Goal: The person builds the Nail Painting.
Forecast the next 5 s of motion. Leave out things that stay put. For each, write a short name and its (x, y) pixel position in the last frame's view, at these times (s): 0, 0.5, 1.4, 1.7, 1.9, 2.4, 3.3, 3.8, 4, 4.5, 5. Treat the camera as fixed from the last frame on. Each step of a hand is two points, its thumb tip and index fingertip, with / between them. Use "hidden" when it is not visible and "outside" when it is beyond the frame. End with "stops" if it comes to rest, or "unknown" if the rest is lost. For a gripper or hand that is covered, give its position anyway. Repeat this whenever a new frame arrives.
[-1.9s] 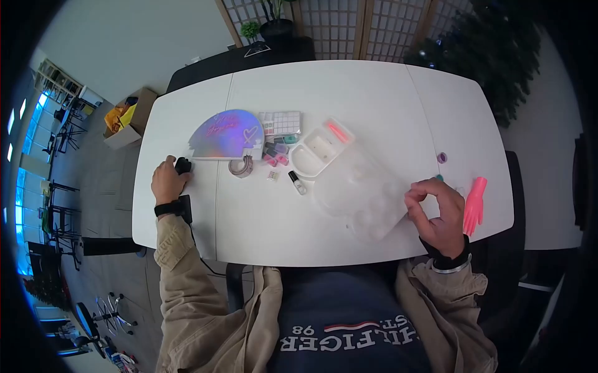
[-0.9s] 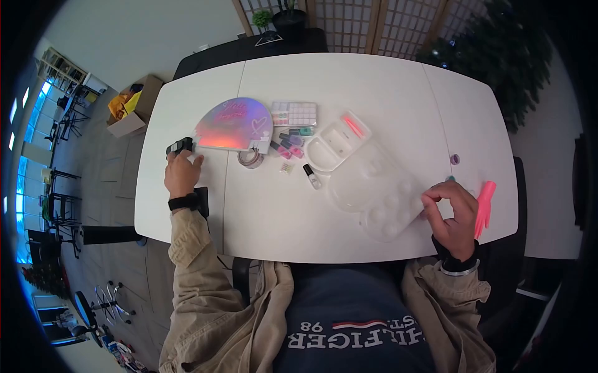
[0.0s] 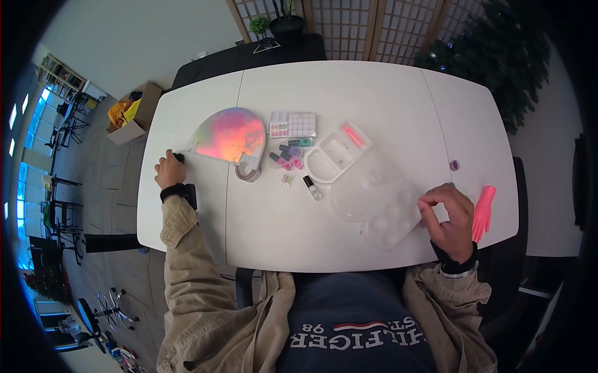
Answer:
pink tweezers: (352, 135) (352, 135) (352, 135) (352, 135) (352, 135) (352, 135) hidden hidden hidden hidden (235, 189)
long black case: (178, 158) (172, 175) stops
left hand: (177, 163)/(170, 153) (200, 157)/(185, 142) (209, 153)/(182, 147) (209, 153)/(186, 151) (209, 153)/(185, 151) (280, 169)/(277, 154) (350, 146)/(355, 144) (342, 148)/(354, 143) (342, 150)/(352, 145) (258, 171)/(254, 160) (229, 190)/(223, 172)
right hand: (423, 202)/(427, 200) (426, 193)/(430, 192) (432, 196)/(437, 195) (433, 198)/(438, 198) (431, 197)/(436, 193) (417, 201)/(424, 191) (435, 203)/(443, 196) (433, 201)/(441, 195) (430, 200)/(437, 195) (422, 210)/(428, 206) (409, 209)/(416, 205)

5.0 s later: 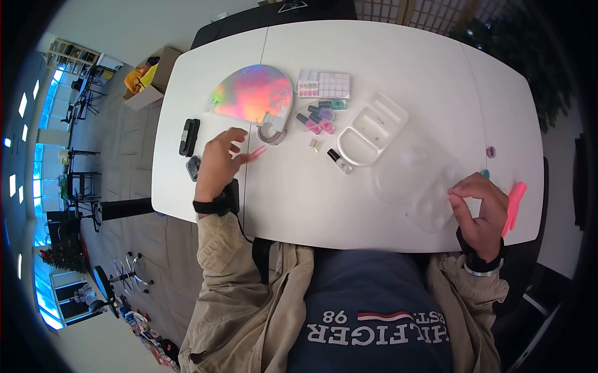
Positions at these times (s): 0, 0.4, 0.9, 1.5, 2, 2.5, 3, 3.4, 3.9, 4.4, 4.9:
holographic semicircular backboard: (252, 96) (252, 96) (281, 45) (525, 139) (494, 146) (439, 145) (427, 148) (428, 150) (420, 147) stops
white compartment tray base: (404, 163) (404, 163) (404, 163) (410, 163) (398, 157) (391, 169) (390, 163) (391, 163) (386, 162) stops
left hand: (250, 153)/(244, 134) (235, 110)/(210, 114) (247, 104)/(207, 75) (424, 203)/(429, 165) (399, 197)/(417, 145) (372, 205)/(407, 166) (372, 202)/(406, 165) (371, 203)/(406, 165) (369, 205)/(404, 166) (369, 200)/(403, 165) (368, 197)/(402, 163)
right hand: (451, 195)/(459, 192) (472, 193)/(480, 193) (476, 191)/(489, 181) (539, 213)/(545, 205) (516, 183)/(526, 178) (470, 178)/(480, 172) (448, 187)/(465, 177) (449, 189)/(470, 168) (437, 192)/(454, 142) stops

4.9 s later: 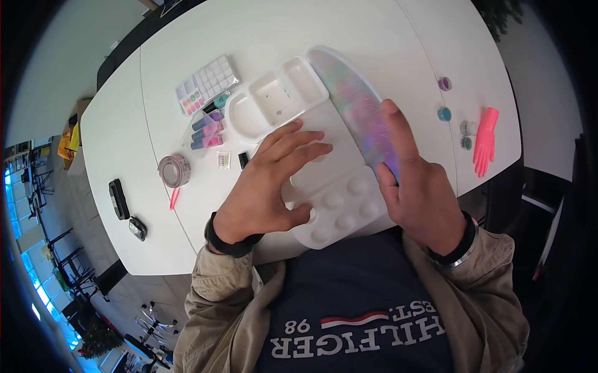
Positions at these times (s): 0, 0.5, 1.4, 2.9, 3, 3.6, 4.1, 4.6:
holographic semicircular backboard: (352, 104) (331, 90) (337, 51) stops
white compartment tray base: (310, 149) (322, 165) (344, 151) (343, 129) stops
pink practice hand: (485, 142) (485, 142) (487, 138) (366, 109) (371, 108) (354, 110) (354, 115) (355, 116)
left hand: (301, 206)/(328, 151) (304, 209)/(332, 152) (299, 139)/(282, 103) (300, 161)/(296, 157) (300, 161)/(296, 156) (299, 164)/(298, 155) (275, 153)/(269, 144) (182, 97)/(170, 82)
right hand: (383, 173)/(389, 105) (379, 175)/(393, 110) (475, 150)/(498, 131) (359, 145)/(382, 89) (358, 145)/(383, 91) (346, 153)/(366, 94) (337, 160)/(368, 99) (339, 160)/(369, 100)

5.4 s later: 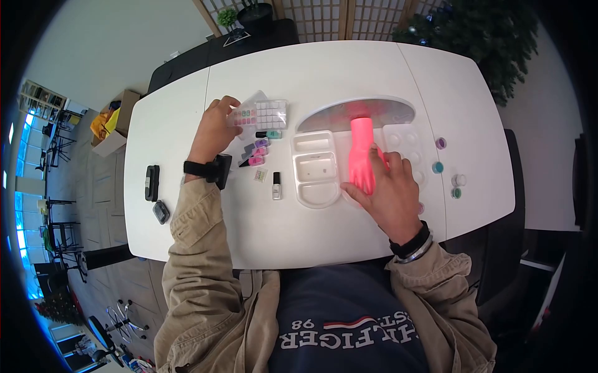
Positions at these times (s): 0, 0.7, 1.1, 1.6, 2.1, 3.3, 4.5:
pink practice hand: (362, 156) (362, 156) (362, 156) (362, 156) (362, 156) (362, 156) (363, 169)
clear box of colorful nails: (246, 116) (295, 130) (309, 132) (321, 134) (314, 131) (311, 147) (311, 147)
left hand: (239, 130)/(236, 106) (274, 133)/(270, 125) (311, 141)/(313, 140) (300, 144)/(324, 132) (289, 138)/(311, 126) (278, 127)/(280, 112) (251, 115)/(246, 110)
right hand: (348, 186)/(374, 147) (350, 185)/(374, 147) (350, 185)/(374, 147) (350, 185)/(374, 147) (349, 185)/(374, 147) (346, 185)/(373, 146) (360, 177)/(378, 141)

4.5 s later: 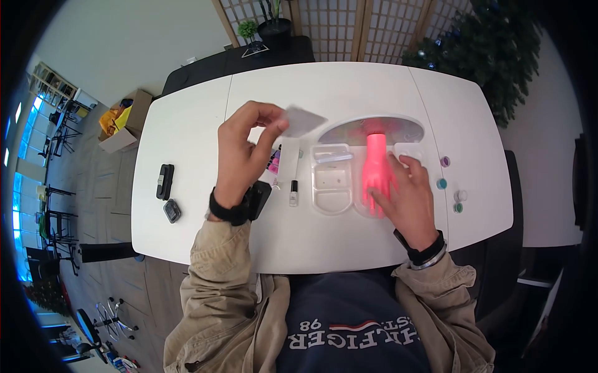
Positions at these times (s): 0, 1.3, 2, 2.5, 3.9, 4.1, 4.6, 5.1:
clear box of colorful nails: (334, 157) (331, 133) stops
clear box of white nails: (301, 121) (344, 147) (330, 146) stops
nail sticker sheet: hidden (254, 155) (254, 155) (254, 155) (296, 142) (288, 132) (355, 251) (377, 179)
left hand: (285, 121)/(281, 116) (314, 144)/(310, 139) (311, 144)/(310, 141) (301, 140)/(301, 134) (292, 147)/(289, 131) (275, 136)/(277, 127) (335, 229)/(358, 242) (343, 180)/(342, 166)
right hand: (374, 187)/(392, 155) (366, 154)/(362, 142) (343, 147)/(340, 143) (351, 154)/(345, 148) (407, 200)/(408, 194) (406, 198)/(408, 192) (375, 219)/(376, 202) (400, 200)/(402, 192)

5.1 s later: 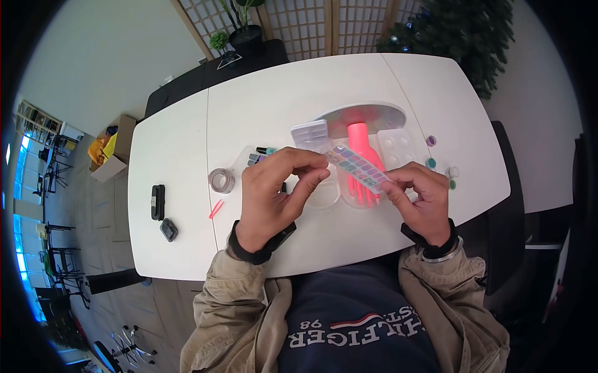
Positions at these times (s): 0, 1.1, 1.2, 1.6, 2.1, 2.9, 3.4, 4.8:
nail sticker sheet: (359, 168) (315, 139) stops
left hand: (323, 174)/(319, 160) (302, 140)/(307, 135) (303, 140)/(308, 134) (266, 138)/(270, 123) (192, 179)/(190, 175) (207, 184)/(200, 175) (199, 186)/(192, 177) (219, 197)/(223, 174)
right hand: (385, 185)/(386, 177) (398, 187)/(399, 177) (398, 188)/(398, 178) (409, 186)/(410, 175) (412, 186)/(414, 177) (411, 185)/(412, 176) (408, 184)/(410, 177) (410, 187)/(411, 181)

